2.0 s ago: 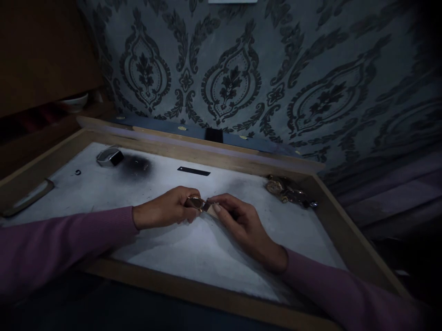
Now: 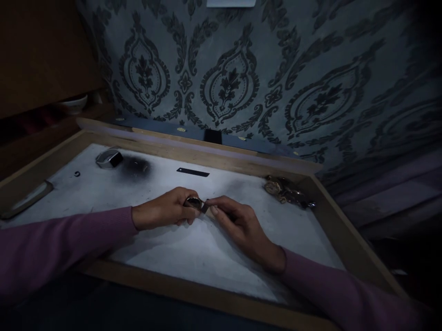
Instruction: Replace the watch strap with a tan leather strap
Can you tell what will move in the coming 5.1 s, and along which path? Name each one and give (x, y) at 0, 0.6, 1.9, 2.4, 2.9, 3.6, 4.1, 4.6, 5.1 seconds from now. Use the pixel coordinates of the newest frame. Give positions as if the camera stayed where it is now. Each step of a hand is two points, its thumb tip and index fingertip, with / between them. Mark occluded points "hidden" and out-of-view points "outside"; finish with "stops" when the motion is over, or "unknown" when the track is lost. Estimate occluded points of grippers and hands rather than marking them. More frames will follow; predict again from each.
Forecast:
tan leather strap: (209, 211) (210, 213) (214, 219) stops
right hand: (213, 209)/(204, 210) (212, 209)/(216, 212) (215, 202)/(210, 192) (208, 204)/(208, 215) (206, 205)/(205, 218) (205, 206)/(204, 218) (204, 207)/(203, 219) (206, 209)/(203, 222) (207, 211)/(204, 225)

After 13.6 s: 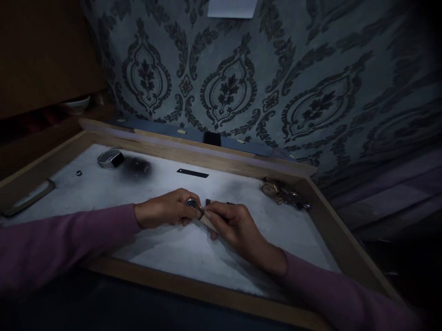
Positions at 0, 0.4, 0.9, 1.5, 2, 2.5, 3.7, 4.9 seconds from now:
tan leather strap: (209, 222) (208, 222) (208, 222) (208, 223) (207, 223) (204, 216) (202, 214) (203, 211)
right hand: (205, 212)/(200, 224) (205, 212)/(198, 223) (204, 212)/(199, 223) (204, 213)/(200, 226) (204, 213)/(202, 225) (201, 212)/(205, 218) (199, 212)/(203, 220) (202, 208)/(200, 214)

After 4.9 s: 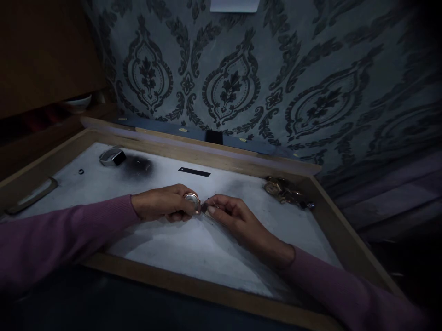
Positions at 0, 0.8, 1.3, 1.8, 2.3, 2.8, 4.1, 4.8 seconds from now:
left hand: (198, 215)/(191, 215) (201, 214)/(197, 212) (201, 212)/(196, 212) (202, 217)/(199, 214) stops
right hand: (205, 207)/(202, 212) (204, 206)/(203, 215) (205, 204)/(206, 208) (208, 202)/(209, 205) (210, 200)/(210, 202) (210, 200)/(210, 202) (209, 202)/(210, 207) (210, 202)/(210, 206)

